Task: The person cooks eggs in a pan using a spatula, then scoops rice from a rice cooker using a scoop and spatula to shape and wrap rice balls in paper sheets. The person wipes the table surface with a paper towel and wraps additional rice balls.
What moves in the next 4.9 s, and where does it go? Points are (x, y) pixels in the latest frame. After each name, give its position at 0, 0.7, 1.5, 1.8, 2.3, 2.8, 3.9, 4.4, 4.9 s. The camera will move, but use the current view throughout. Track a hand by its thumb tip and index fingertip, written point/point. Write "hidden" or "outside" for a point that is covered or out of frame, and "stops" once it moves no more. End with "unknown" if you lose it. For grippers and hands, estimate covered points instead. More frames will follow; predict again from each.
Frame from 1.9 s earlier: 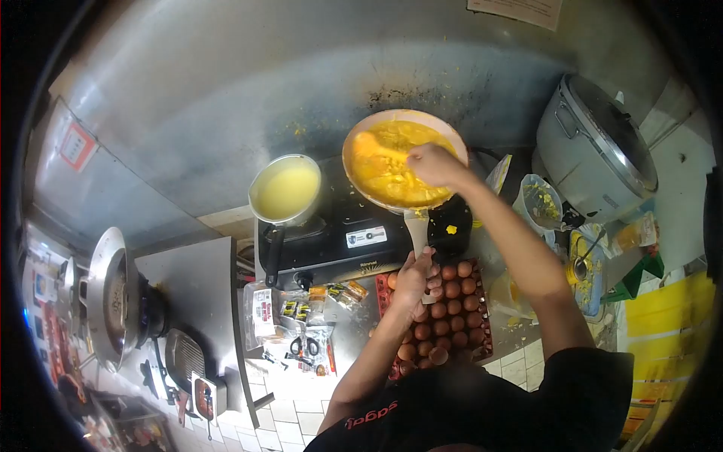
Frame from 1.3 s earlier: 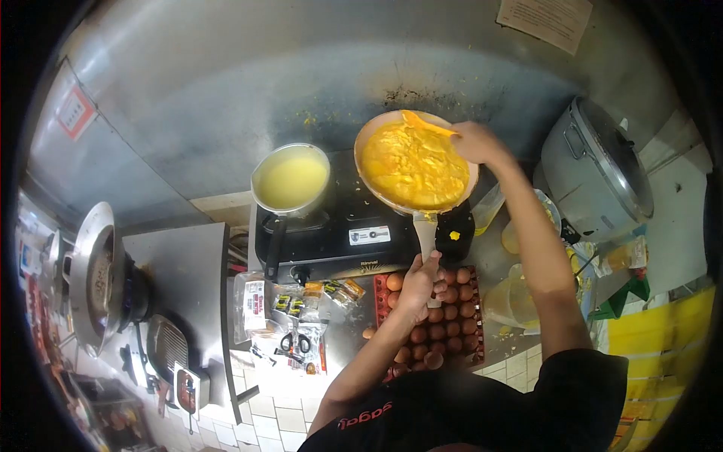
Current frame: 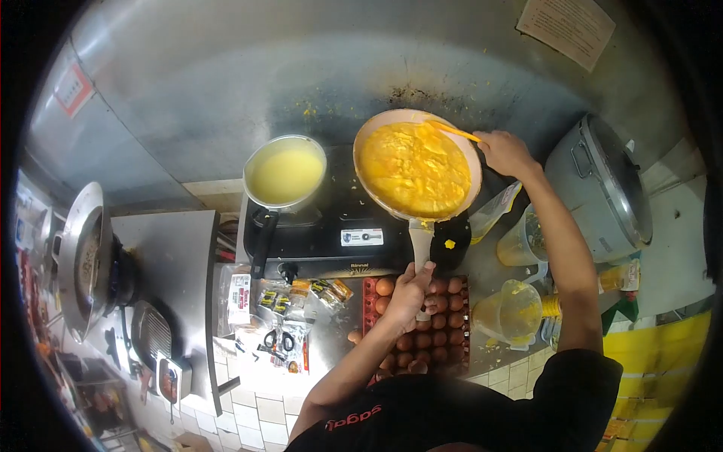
orange spatula: (455, 131) (441, 165) (405, 162) (443, 151) (432, 204) (462, 178) (461, 198) (444, 176) (438, 156)
right hand: (482, 144)/(474, 137) (478, 161)/(467, 154) (418, 166)/(417, 165) (464, 152)/(466, 155) (451, 205)/(459, 214) (480, 181)/(481, 180) (477, 202)/(476, 200) (469, 186)/(471, 183) (447, 163)/(453, 166)

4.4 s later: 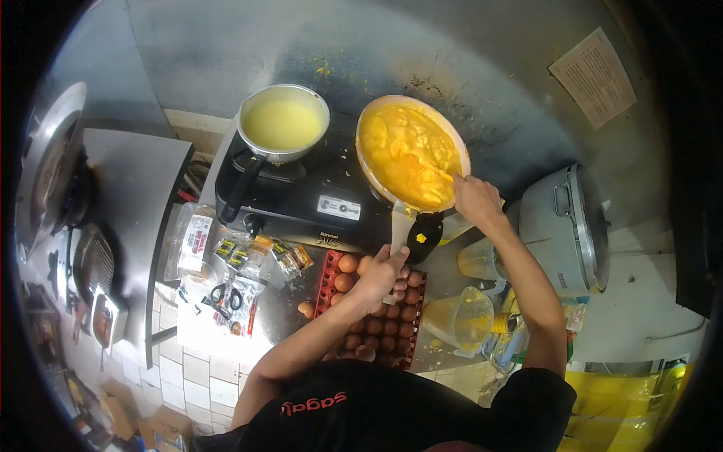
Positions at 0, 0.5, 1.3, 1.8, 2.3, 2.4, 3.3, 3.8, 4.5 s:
orange spatula: (439, 172) (437, 152) (410, 151) (465, 168) (427, 182) (415, 167) (421, 190) (427, 163) (419, 187)
right hand: (461, 188)/(462, 186) (444, 161)/(447, 166) (423, 166)/(425, 164) (484, 174)/(483, 176) (438, 187)/(444, 191) (427, 176)/(430, 177) (433, 194)/(436, 208) (436, 168)/(440, 169) (436, 197)/(440, 201)

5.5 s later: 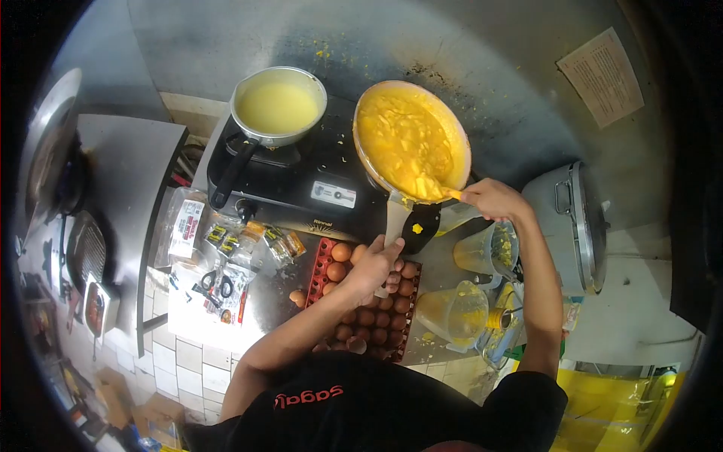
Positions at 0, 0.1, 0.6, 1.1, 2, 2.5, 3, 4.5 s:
orange spatula: (447, 192) (435, 187) (458, 137) (396, 125) (435, 181) (468, 175) (456, 116) (475, 143)
right hand: (465, 196)/(477, 210) (453, 194)/(462, 208) (485, 153)/(486, 144) (409, 143)/(411, 148) (468, 187)/(474, 189) (502, 177)/(503, 178) (484, 118)/(483, 116) (501, 152)/(497, 150)

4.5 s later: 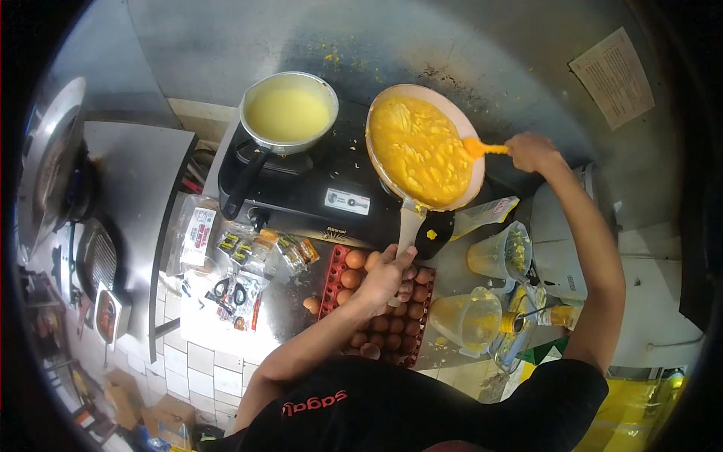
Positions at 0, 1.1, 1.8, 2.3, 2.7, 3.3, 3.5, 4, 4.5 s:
orange spatula: (489, 148) (466, 135) (436, 185) (468, 150) (460, 152) (429, 168) (433, 151) (471, 164) (447, 191)
right hand: (516, 156)/(510, 154) (502, 144)/(502, 149) (452, 196)/(455, 197) (495, 170)/(497, 161) (474, 165)/(475, 167) (450, 189)/(447, 183) (451, 163)/(449, 160) (480, 172)/(482, 172) (472, 205)/(472, 203)

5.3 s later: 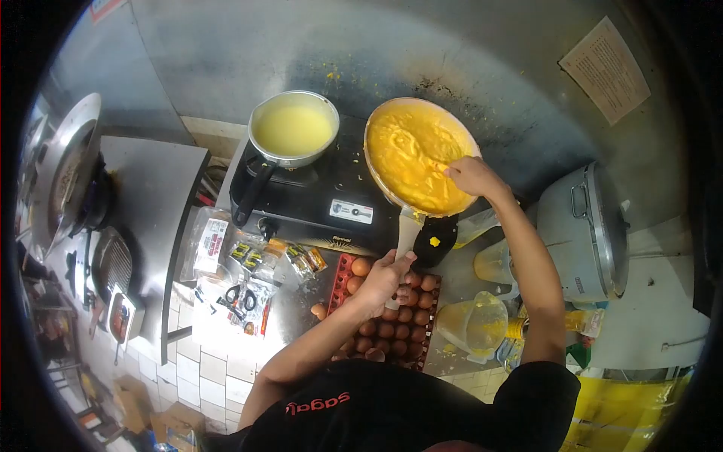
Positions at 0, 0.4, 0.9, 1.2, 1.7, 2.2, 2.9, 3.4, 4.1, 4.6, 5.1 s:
orange spatula: (439, 167) (452, 180) (440, 151) (437, 163) (397, 147) (399, 151) (472, 136) (396, 118) (490, 243) (458, 307) (404, 365)
left hand: (410, 262)/(414, 257) (413, 259)/(415, 258) (412, 258)/(415, 259) (412, 257)/(414, 257) (427, 254)/(422, 262) (426, 254)/(422, 262) (419, 255)/(418, 262) (420, 255)/(420, 261) (408, 285)/(410, 282) (291, 428)/(291, 415) outside
right hand: (448, 171)/(455, 174) (478, 189)/(480, 189) (445, 154)/(450, 160) (462, 166)/(466, 164) (412, 168)/(416, 168) (424, 157)/(437, 168) (498, 141)/(498, 139) (421, 113)/(424, 112) (526, 277)/(524, 249) (472, 330)/(471, 312) (390, 378)/(391, 369)

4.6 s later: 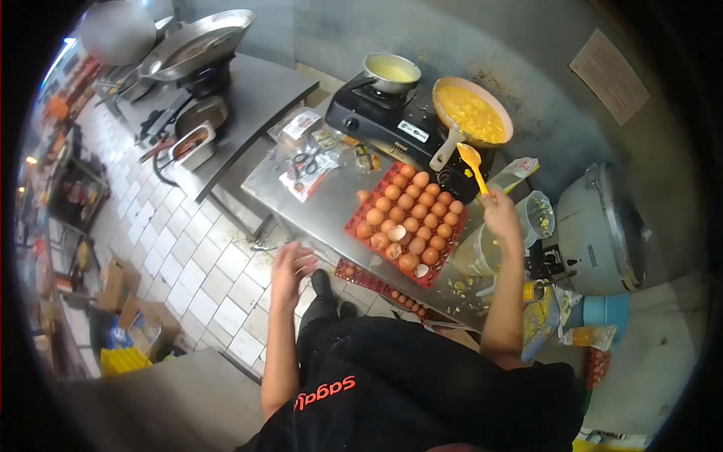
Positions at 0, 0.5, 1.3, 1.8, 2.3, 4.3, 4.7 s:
orange spatula: (477, 173) (420, 245) hidden hidden hidden hidden hidden
left hand: (294, 245)/(299, 244) (310, 408)/(318, 410) outside outside unknown
right hand: (486, 193)/(488, 192) (403, 259)/(406, 258) outside outside outside (65, 364)/(67, 365) (53, 317)/(55, 317)

